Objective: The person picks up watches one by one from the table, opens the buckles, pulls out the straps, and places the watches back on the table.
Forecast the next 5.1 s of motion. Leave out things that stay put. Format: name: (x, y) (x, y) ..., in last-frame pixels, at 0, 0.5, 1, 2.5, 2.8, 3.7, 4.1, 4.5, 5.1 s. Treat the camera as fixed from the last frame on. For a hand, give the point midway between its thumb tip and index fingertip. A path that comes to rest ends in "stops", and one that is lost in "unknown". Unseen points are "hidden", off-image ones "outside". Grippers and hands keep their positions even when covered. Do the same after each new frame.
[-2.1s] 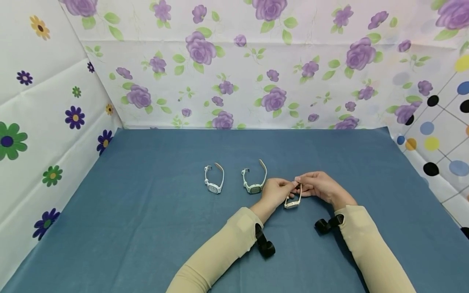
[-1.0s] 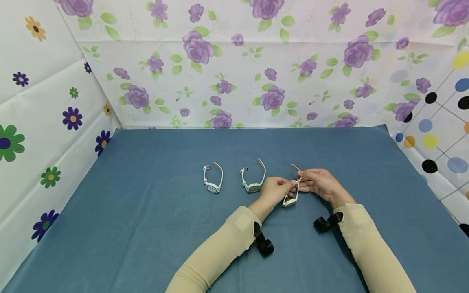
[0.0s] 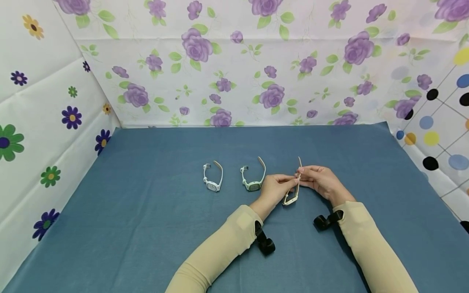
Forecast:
right hand: (292, 169) (293, 170) (293, 170) (292, 172) (291, 174) (287, 180) stops

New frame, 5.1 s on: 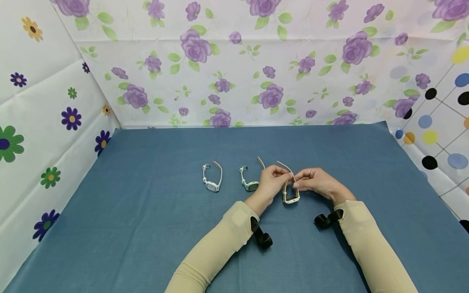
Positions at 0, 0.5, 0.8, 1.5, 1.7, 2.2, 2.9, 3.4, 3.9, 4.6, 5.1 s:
cream-colored wristwatch: (292, 200) (292, 200) (292, 199) (292, 198) (292, 198) (292, 197) (291, 195) (291, 194) (286, 192) (289, 191) (290, 187)
left hand: (287, 173) (285, 172) (285, 171) (283, 168) (282, 167) (280, 165) (277, 162) (275, 161) (270, 157) (272, 157) (274, 156)

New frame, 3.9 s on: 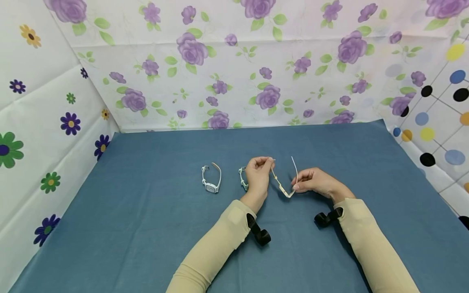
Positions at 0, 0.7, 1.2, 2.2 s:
cream-colored wristwatch: (284, 192) (287, 190) (288, 187) (292, 186)
right hand: (288, 186) (288, 182) (290, 176) (295, 174)

